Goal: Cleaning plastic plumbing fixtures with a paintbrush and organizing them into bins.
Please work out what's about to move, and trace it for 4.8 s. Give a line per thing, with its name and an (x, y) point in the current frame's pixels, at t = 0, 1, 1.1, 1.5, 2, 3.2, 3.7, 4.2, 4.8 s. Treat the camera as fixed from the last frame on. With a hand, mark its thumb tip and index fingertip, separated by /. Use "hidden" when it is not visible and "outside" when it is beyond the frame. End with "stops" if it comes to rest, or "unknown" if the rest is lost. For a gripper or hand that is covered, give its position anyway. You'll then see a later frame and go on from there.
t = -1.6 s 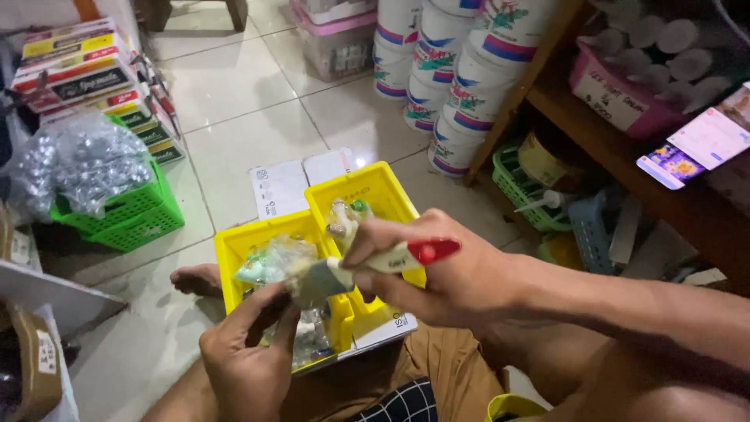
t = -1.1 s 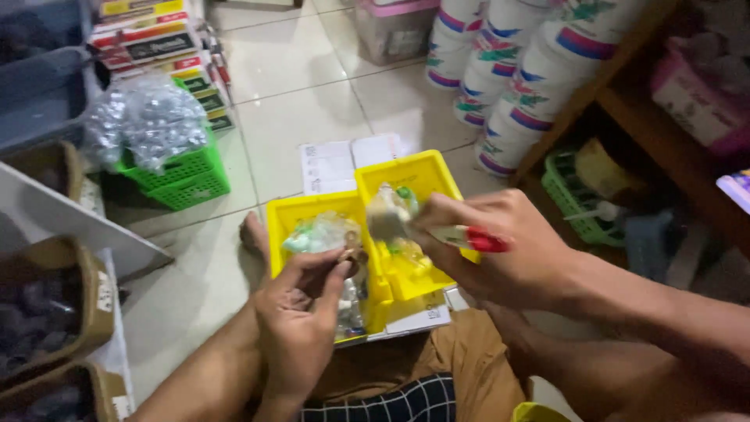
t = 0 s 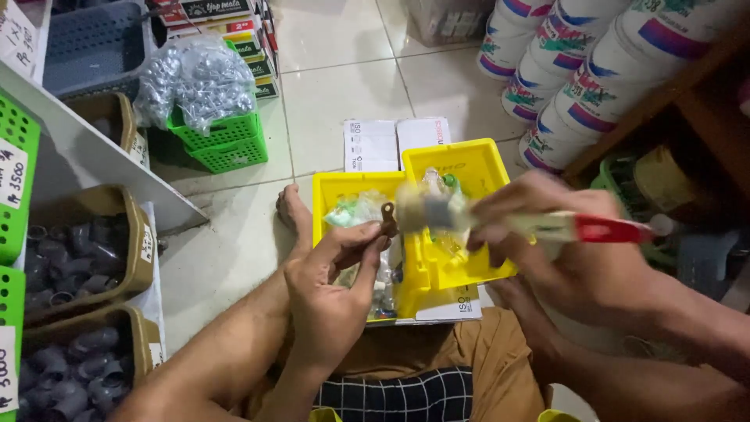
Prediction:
paintbrush with red-tipped white handle: (516, 223) (468, 233) (508, 207) stops
small brown faucet handle: (388, 219) (365, 220) (394, 233) (445, 260) (460, 241) (459, 224) (459, 214) (465, 244) (446, 257)
white faucet in clear plastic bag: (368, 223) (368, 223) (368, 223) (368, 223) (368, 223) (389, 242) (415, 250) (420, 261) (415, 265)
left hand: (383, 252)/(377, 234) (357, 246)/(352, 228) (382, 259)/(382, 241) (388, 259)/(386, 213) (350, 246)/(332, 226) (387, 270)/(373, 239) (431, 277)/(405, 229) (398, 258)/(399, 251) (394, 261)/(395, 257)
right hand: (491, 250)/(478, 232) (489, 216)/(484, 191) (467, 232)/(451, 199) (453, 256)/(445, 253) (467, 247)/(457, 236) (469, 228)/(458, 214) (475, 217)/(469, 205) (486, 244)/(471, 236) (469, 260)/(451, 248)

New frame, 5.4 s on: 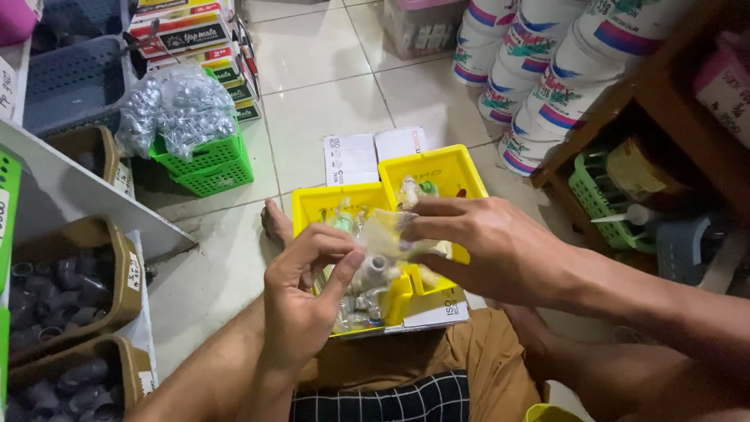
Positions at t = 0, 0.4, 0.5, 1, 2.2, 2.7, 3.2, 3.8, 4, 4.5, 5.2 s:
white faucet in clear plastic bag: (380, 252) (406, 235) (402, 235) (403, 234) (400, 250) (401, 274) (395, 263) (388, 250) (395, 262) (371, 254) (387, 254)
left hand: (364, 261)/(359, 258) (409, 285)/(407, 259) (409, 286)/(404, 263) (404, 287)/(398, 265) (409, 289)/(400, 246) (420, 299)/(409, 273) (414, 284)/(392, 253) (397, 282)/(382, 241) (407, 287)/(395, 251) (388, 275)/(381, 237) (385, 275)/(390, 241)
right hand: (428, 264)/(408, 242) (436, 232)/(418, 215) (439, 230)/(418, 215) (439, 244)/(420, 203) (418, 244)/(423, 230) (432, 267)/(414, 258) (431, 245)/(439, 243) (427, 244)/(405, 217) (422, 224)/(424, 217) (416, 261)/(395, 243) (408, 256)/(405, 245)

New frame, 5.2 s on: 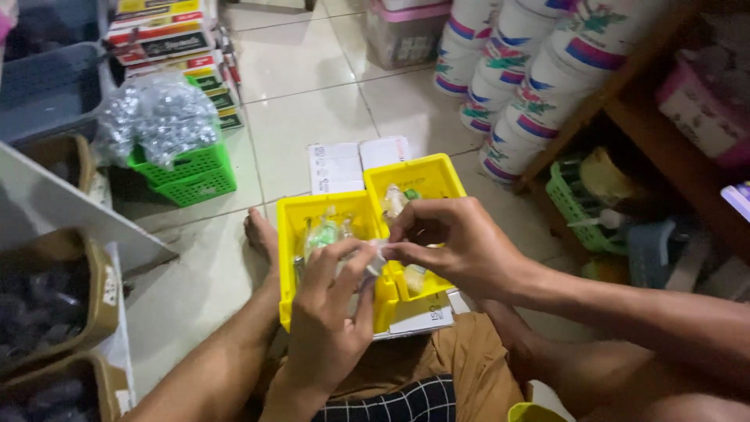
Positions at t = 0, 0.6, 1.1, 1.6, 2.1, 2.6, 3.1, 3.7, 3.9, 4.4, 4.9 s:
paintbrush with red-tipped white handle: (417, 270) (417, 270) (417, 270) (417, 270) (417, 270) (417, 270) (417, 270) (417, 270) (417, 270) (438, 267) (421, 248)
white faucet in clear plastic bag: (373, 260) (396, 275) (365, 265) (342, 287) (347, 282) (357, 233) (423, 201) (423, 202) (424, 202) (410, 240) (410, 240)
left hand: (371, 281)/(376, 247) (387, 296)/(396, 275) (368, 284)/(363, 257) (342, 274)/(313, 260) (336, 271)/(312, 245) (326, 259)/(306, 233) (334, 267)/(328, 238) (432, 285)/(408, 242) (434, 285)/(407, 246) (408, 250)/(400, 220) (398, 226)/(398, 192)
right hand: (394, 262)/(390, 251) (404, 289)/(393, 268) (383, 272)/(370, 257) (357, 307)/(348, 255) (361, 302)/(356, 283) (388, 252)/(374, 223) (442, 207)/(438, 180) (436, 240)/(419, 238) (444, 241)/(422, 240) (451, 256)/(436, 254) (448, 234)/(427, 233)

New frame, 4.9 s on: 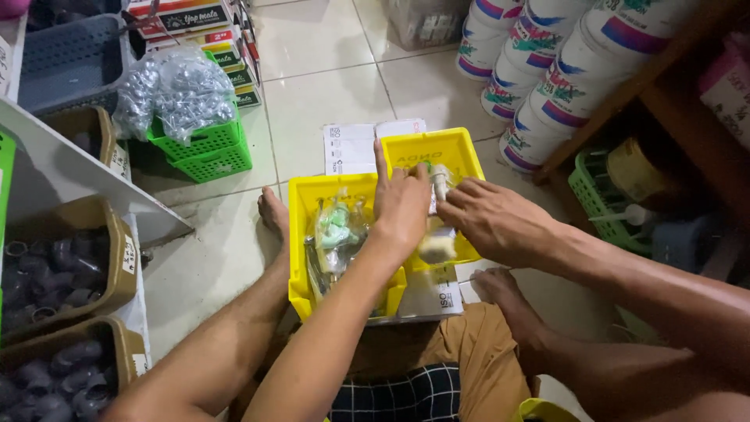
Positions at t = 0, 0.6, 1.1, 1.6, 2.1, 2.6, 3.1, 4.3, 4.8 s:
paintbrush with red-tipped white handle: (438, 232) (438, 188) (449, 201) (434, 197) (449, 160) (458, 191) (434, 216) stops
mint green faucet in clear plastic bag: (334, 227) (334, 227) (334, 227) (334, 227) (355, 211) (406, 237) (323, 237) (380, 287) (387, 282)
left hand: (412, 210)/(413, 174) (418, 276)/(414, 252) (389, 273)/(397, 233) (343, 260)/(327, 227) (352, 235)/(348, 210) (413, 283)/(393, 218) (336, 262)/(322, 215) (386, 273)/(380, 249) (386, 284)/(380, 249)
right hand: (465, 220)/(442, 218) (448, 209)/(451, 184) (473, 205)/(480, 198) (453, 203)/(444, 177) (436, 192)/(437, 173) (432, 243)/(414, 211) (445, 201)/(431, 154) (399, 260)/(394, 247) (411, 265)/(388, 247)

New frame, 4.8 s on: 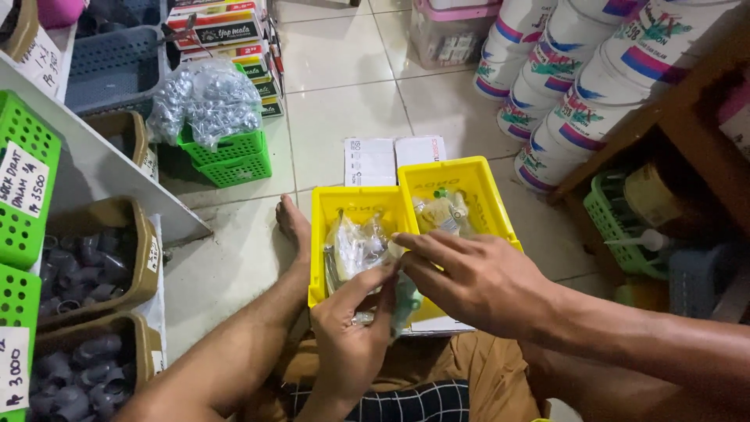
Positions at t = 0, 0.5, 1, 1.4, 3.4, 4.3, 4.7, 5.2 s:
mint green faucet in clear plastic bag: (404, 293) (399, 313) (396, 325) (415, 327) (415, 244) (419, 282) (408, 281) (411, 280)
right hand: (425, 279)/(404, 260) (418, 290)/(399, 264) (423, 288)/(390, 265) (410, 283)/(401, 272) (437, 227)/(444, 218) (438, 259)/(436, 243) (443, 261)/(418, 238) (442, 259)/(417, 243)

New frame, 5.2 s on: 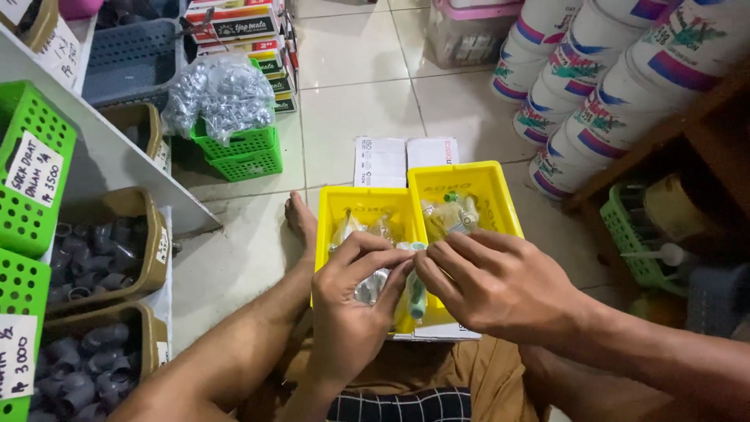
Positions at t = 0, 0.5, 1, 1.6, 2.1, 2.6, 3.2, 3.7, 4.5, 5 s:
mint green faucet in clear plastic bag: (417, 288) (418, 298) (420, 282) (404, 309) (389, 314) (398, 322) (410, 301) (417, 304) (421, 274) (430, 289)
left hand: (414, 271)/(414, 255) (421, 275)/(419, 260) (421, 279)/(414, 266) (414, 278)/(402, 276) (378, 283)/(376, 272) (399, 316)/(405, 273) (410, 276)/(391, 256) (409, 274)/(410, 247) (420, 273)/(415, 257) (418, 270)/(414, 258)
right hand: (450, 267)/(425, 251) (431, 272)/(439, 259) (431, 274)/(438, 266) (430, 284)/(421, 265) (436, 273)/(438, 268) (440, 283)/(424, 269) (430, 272)/(414, 259) (434, 266)/(423, 253) (431, 265)/(435, 260) (432, 266)/(439, 258)

